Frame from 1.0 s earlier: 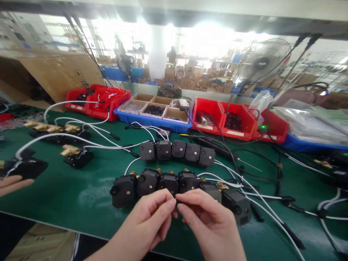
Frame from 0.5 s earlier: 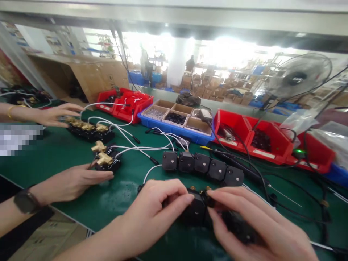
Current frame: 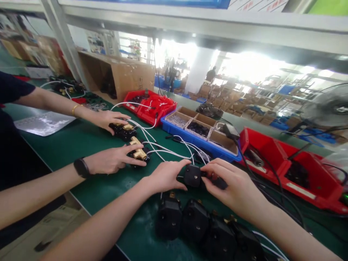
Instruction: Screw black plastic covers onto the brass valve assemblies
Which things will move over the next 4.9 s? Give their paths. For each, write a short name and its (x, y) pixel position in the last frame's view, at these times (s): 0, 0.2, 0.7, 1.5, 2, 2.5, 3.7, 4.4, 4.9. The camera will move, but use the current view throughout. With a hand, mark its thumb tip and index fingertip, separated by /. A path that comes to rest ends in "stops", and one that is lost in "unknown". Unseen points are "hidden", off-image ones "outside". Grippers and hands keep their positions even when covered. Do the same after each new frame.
left hand: (188, 191)/(192, 165) (189, 187)/(195, 168) (187, 187)/(195, 167) (187, 187)/(194, 173) (188, 187)/(194, 171) (188, 185)/(192, 174) (196, 153)/(207, 163) (201, 197)/(209, 172) (207, 186)/(208, 172)
right hand: (207, 176)/(202, 175) (199, 174)/(195, 173) (193, 175)/(194, 178) (193, 174)/(190, 177) (193, 173)/(192, 176) (192, 172)/(193, 177) (191, 182)/(192, 181) (224, 179)/(217, 178) (222, 175)/(217, 174)

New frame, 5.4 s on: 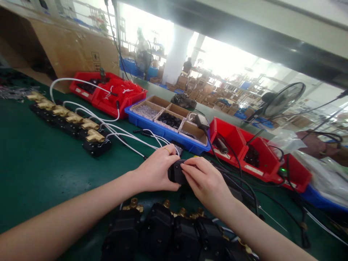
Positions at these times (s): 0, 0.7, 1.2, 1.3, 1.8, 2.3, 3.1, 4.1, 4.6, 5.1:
right hand: (187, 170)/(180, 170) (191, 205)/(189, 210) (195, 204)/(195, 209) (197, 200)/(196, 204) (185, 195)/(180, 197) (191, 187)/(185, 185) (185, 170)/(179, 168) (178, 167)/(180, 175) (178, 170)/(177, 175) (180, 170)/(177, 173)

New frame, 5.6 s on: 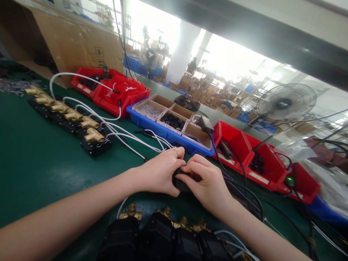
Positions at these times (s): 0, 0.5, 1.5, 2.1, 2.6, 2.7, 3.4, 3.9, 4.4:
black-covered valve assembly: (182, 180) (181, 179) (181, 180) (180, 181) (178, 185) (176, 185) hidden hidden hidden
left hand: (177, 190)/(180, 178) (177, 189)/(180, 178) (177, 189)/(181, 178) (177, 190)/(182, 178) (175, 195)/(181, 177) (177, 201)/(183, 178) (197, 148)/(210, 172) (175, 194)/(187, 178) (190, 193)/(194, 172)
right hand: (180, 173)/(185, 178) (179, 175)/(188, 183) (186, 174)/(177, 174) (182, 176)/(178, 176) (183, 182)/(175, 180) (181, 188)/(174, 184) (190, 180)/(183, 177) (219, 186)/(214, 181) (212, 181)/(207, 178)

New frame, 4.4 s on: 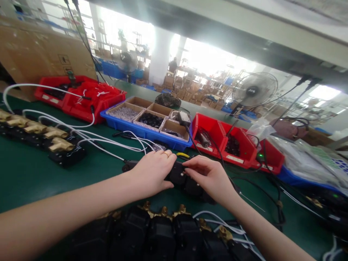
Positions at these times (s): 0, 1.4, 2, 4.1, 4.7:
black-covered valve assembly: (192, 186) (192, 186) (192, 186) (196, 175) (193, 177)
right hand: (186, 170)/(183, 167) (178, 164)/(178, 166) (188, 157)/(187, 157) (198, 168)/(193, 170) (194, 171)/(195, 176)

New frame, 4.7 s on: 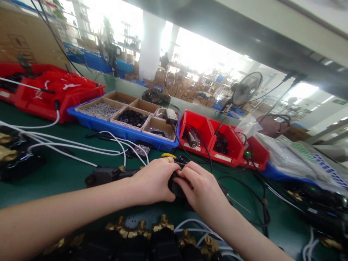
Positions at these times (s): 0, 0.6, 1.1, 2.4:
black-covered valve assembly: (177, 183) (179, 189) (177, 193) (177, 193)
black-covered valve assembly: (196, 200) (196, 200) (196, 200) (196, 191)
left hand: (172, 195)/(178, 181) (169, 200)/(179, 182) (173, 215)/(178, 185) (193, 203)/(195, 186)
right hand: (178, 177)/(179, 182) (218, 144)/(220, 144) (208, 144)/(211, 143) (205, 189)/(199, 192)

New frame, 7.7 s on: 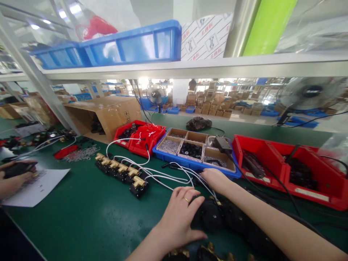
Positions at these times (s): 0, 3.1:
black-covered valve assembly: (196, 210) (189, 218)
left hand: (203, 241)/(204, 198) (159, 221)/(158, 244)
right hand: (201, 184)/(203, 179) (208, 256)/(207, 254)

